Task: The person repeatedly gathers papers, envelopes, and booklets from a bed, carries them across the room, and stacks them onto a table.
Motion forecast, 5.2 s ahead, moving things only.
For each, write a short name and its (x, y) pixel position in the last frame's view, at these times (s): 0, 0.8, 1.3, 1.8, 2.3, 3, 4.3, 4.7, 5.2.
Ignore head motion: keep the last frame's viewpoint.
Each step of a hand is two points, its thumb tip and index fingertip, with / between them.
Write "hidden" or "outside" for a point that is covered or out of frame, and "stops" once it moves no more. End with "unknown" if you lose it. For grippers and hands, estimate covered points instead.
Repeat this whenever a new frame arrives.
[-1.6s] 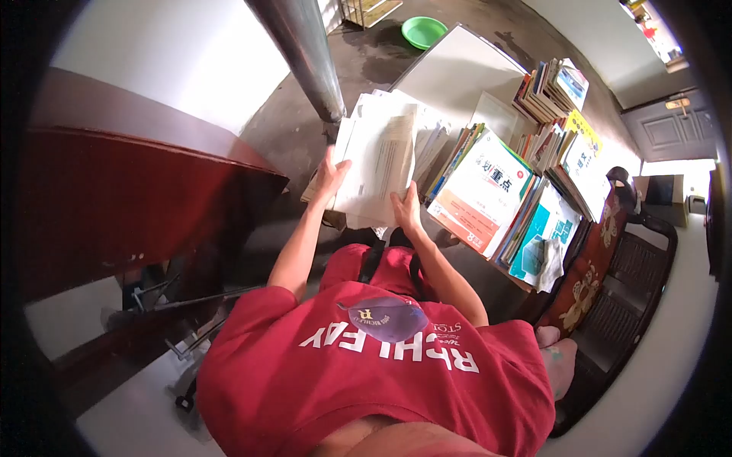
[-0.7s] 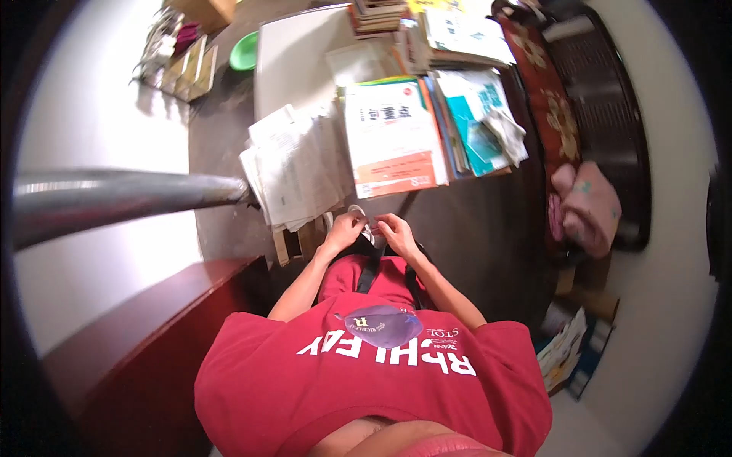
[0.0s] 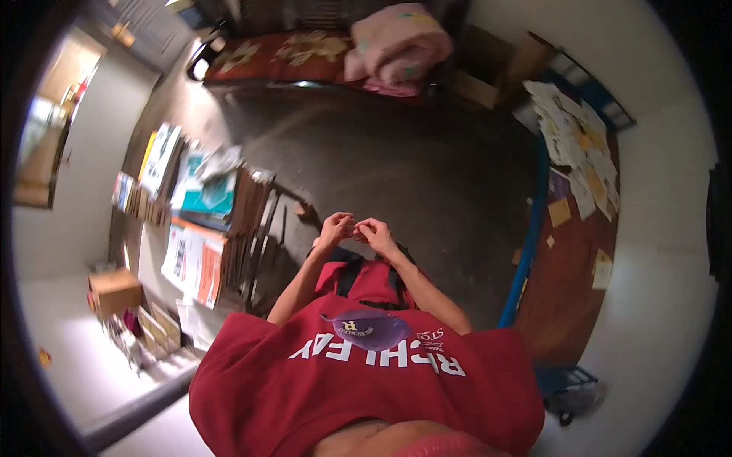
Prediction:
white booklet with pen nib cover: hidden (558, 151) (558, 151) (558, 151) (553, 154) (565, 168) (591, 150) (576, 161) (525, 172)
off-white printed sheets: hidden (572, 151) (572, 151) (572, 151) (572, 151) (572, 150) (595, 155) (583, 168) (548, 203)
left hand: (348, 215)/(353, 215) (493, 136)/(492, 142) (537, 130)/(536, 135) (556, 128)/(553, 128) (547, 142)/(541, 139) (565, 142)/(561, 142) (579, 136)/(578, 141) (577, 158)/(569, 165) (540, 185)/(528, 190)
right hand: (361, 225)/(357, 226) (505, 165)/(500, 166) (542, 165)/(538, 164) (566, 167)/(562, 166) (548, 171)/(548, 176) (561, 180)/(559, 184) (577, 161)/(576, 168) (555, 159)/(553, 172) (494, 161)/(488, 172)

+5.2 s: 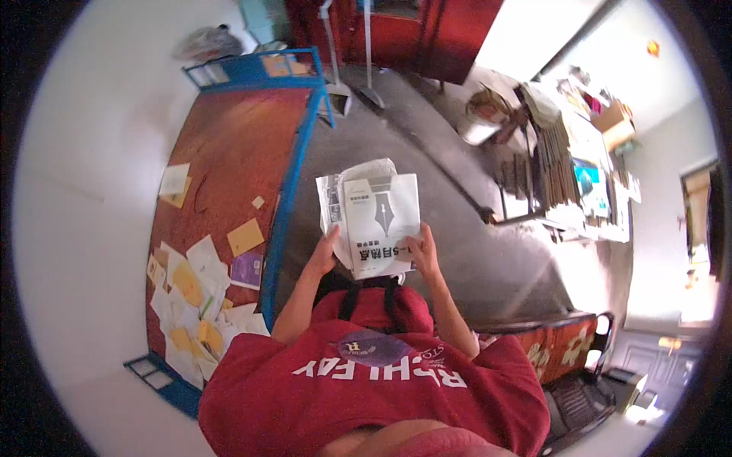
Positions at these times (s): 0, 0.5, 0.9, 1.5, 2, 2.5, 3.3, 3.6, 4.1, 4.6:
white booklet with pen nib cover: (381, 225) (448, 192) (479, 132) (517, 99) (544, 86) (568, 87) (570, 101) (570, 101) hidden hidden
off-white printed sheets: (329, 203) (415, 158) (454, 115) (501, 81) hidden hidden hidden hidden hidden hidden
left hand: (336, 226)/(346, 223) (418, 185)/(418, 183) (445, 129)/(444, 136) (490, 97)/(487, 98) (528, 78)/(525, 76) (551, 83)/(555, 76) (528, 147)/(530, 152) (486, 186)/(482, 190) (407, 222)/(403, 220) (340, 299)/(339, 295)
right hand: (409, 239)/(413, 226) (458, 211)/(462, 207) (490, 158)/(495, 157) (522, 122)/(524, 124) (540, 111)/(542, 112) (558, 101)/(564, 109) (511, 154)/(510, 157) (471, 182)/(470, 182) (385, 207)/(386, 208) (334, 260)/(338, 260)

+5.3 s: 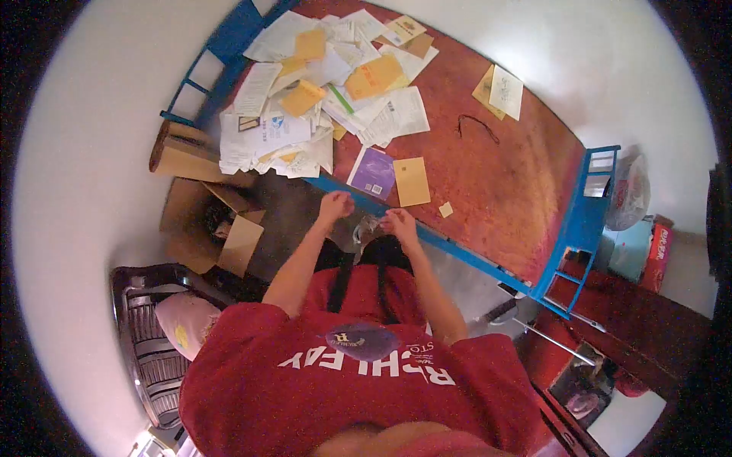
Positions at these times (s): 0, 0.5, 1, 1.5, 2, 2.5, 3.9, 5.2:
purple booklet: (373, 173) (373, 178) (374, 177) (359, 155) (355, 141) (346, 133) (437, 314) (442, 421)
plain tan notebook: (412, 182) (411, 181) (406, 188) (383, 153) (356, 125) (340, 118) (454, 303) (455, 421)
white printed test papers: (396, 115) (396, 115) (396, 115) (396, 115) (396, 115) (403, 124) (416, 333) (444, 420)
left hand: (346, 196)/(351, 199) (357, 178)/(344, 172) (363, 175)/(358, 170) (354, 151)/(353, 145) (344, 126)/(340, 123) (329, 121)/(327, 118) (445, 310)/(461, 299) (467, 428)/(469, 427)
right hand: (390, 211)/(388, 211) (409, 198)/(421, 191) (416, 199)/(426, 196) (395, 165)/(399, 164) (392, 143)/(404, 148) (399, 146)/(406, 144) (432, 339)/(433, 333) (436, 428)/(433, 430)

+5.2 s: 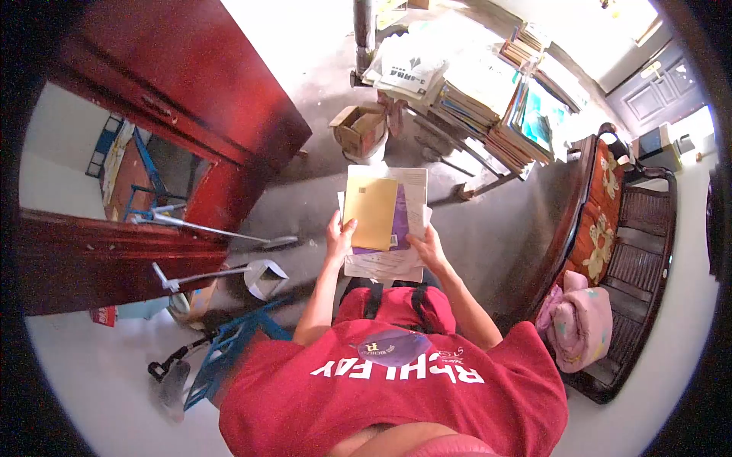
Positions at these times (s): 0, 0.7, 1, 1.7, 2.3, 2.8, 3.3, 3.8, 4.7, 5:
purple booklet: (391, 219) (408, 136) (404, 110) (422, 65) (423, 68) (423, 68) hidden hidden hidden hidden
plain tan notebook: (371, 213) (391, 128) (387, 100) (405, 54) (411, 57) (411, 57) (411, 57) hidden hidden hidden
white printed test papers: (395, 254) (409, 158) (400, 126) (403, 75) (406, 72) (406, 72) hidden hidden hidden hidden
left hand: (355, 221)/(351, 212) (378, 116)/(374, 114) (377, 85)/(375, 85) (396, 44)/(391, 38) (430, 58)/(418, 69) (453, 146)/(451, 150) (480, 277)/(479, 279) (484, 374)/(479, 375) (468, 452)/(465, 450) (467, 456)/(464, 455)
right hand: (408, 238)/(411, 223) (424, 136)/(427, 125) (413, 109)/(421, 104) (421, 61)/(438, 59) (421, 90)/(421, 96) (464, 177)/(462, 176) (459, 307)/(458, 303) (463, 391)/(463, 386) (433, 446)/(433, 442) (437, 455)/(437, 451)

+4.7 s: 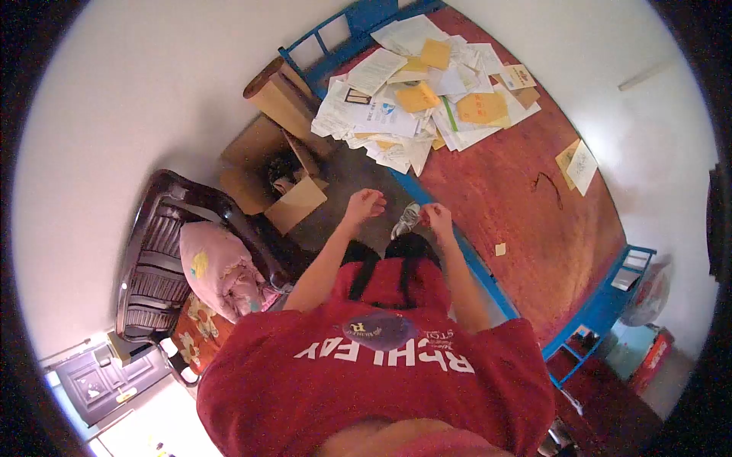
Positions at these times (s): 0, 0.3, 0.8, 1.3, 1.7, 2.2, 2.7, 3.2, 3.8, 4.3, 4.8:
yellow notebook with red title and white backing sheet: (417, 97) (417, 97) (417, 97) (418, 111) (418, 100) (411, 136) (411, 129) (446, 138) (466, 278) (445, 363) (428, 418)
left hand: (377, 197)/(381, 199) (373, 155)/(378, 158) (384, 118)/(385, 123) (390, 102)/(393, 107) (390, 103)/(392, 111) (389, 122)/(388, 124) (375, 120)/(377, 121) (408, 122)/(408, 125) (448, 235)/(449, 235) (451, 328)/(447, 325) (457, 400)/(458, 393)
right hand: (427, 208)/(424, 209) (420, 170)/(418, 173) (412, 150)/(413, 151) (405, 127)/(409, 128) (413, 118)/(413, 122) (411, 164)/(409, 166) (420, 154)/(419, 155) (449, 164)/(454, 165) (447, 299)/(454, 303) (421, 372)/(425, 375) (413, 413)/(409, 414)

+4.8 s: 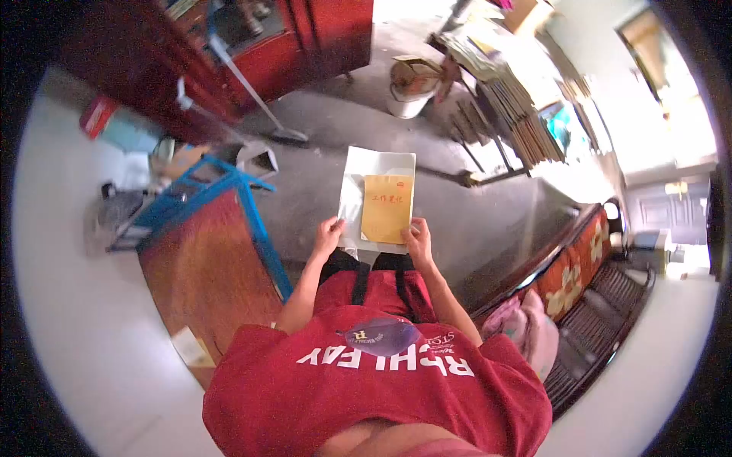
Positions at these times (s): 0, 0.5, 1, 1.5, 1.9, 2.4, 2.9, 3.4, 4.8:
yellow notebook with red title and white backing sheet: (387, 208) (439, 133) (466, 82) (475, 46) (489, 40) (483, 50) (486, 50) (489, 46) (494, 44)
left hand: (343, 223)/(340, 227) (398, 136)/(396, 139) (426, 90)/(425, 91) (444, 39)/(444, 40) (463, 32)/(463, 32) (470, 38)/(461, 34) (472, 37)/(468, 31) (472, 33)/(470, 34) (478, 44)/(481, 43)
right hand: (404, 229)/(408, 223) (449, 156)/(453, 152) (475, 103)/(478, 101) (476, 67)/(481, 67) (488, 51)/(494, 55) (487, 62)/(495, 71) (487, 61)/(495, 71) (495, 55)/(504, 64) (477, 63)/(472, 67)

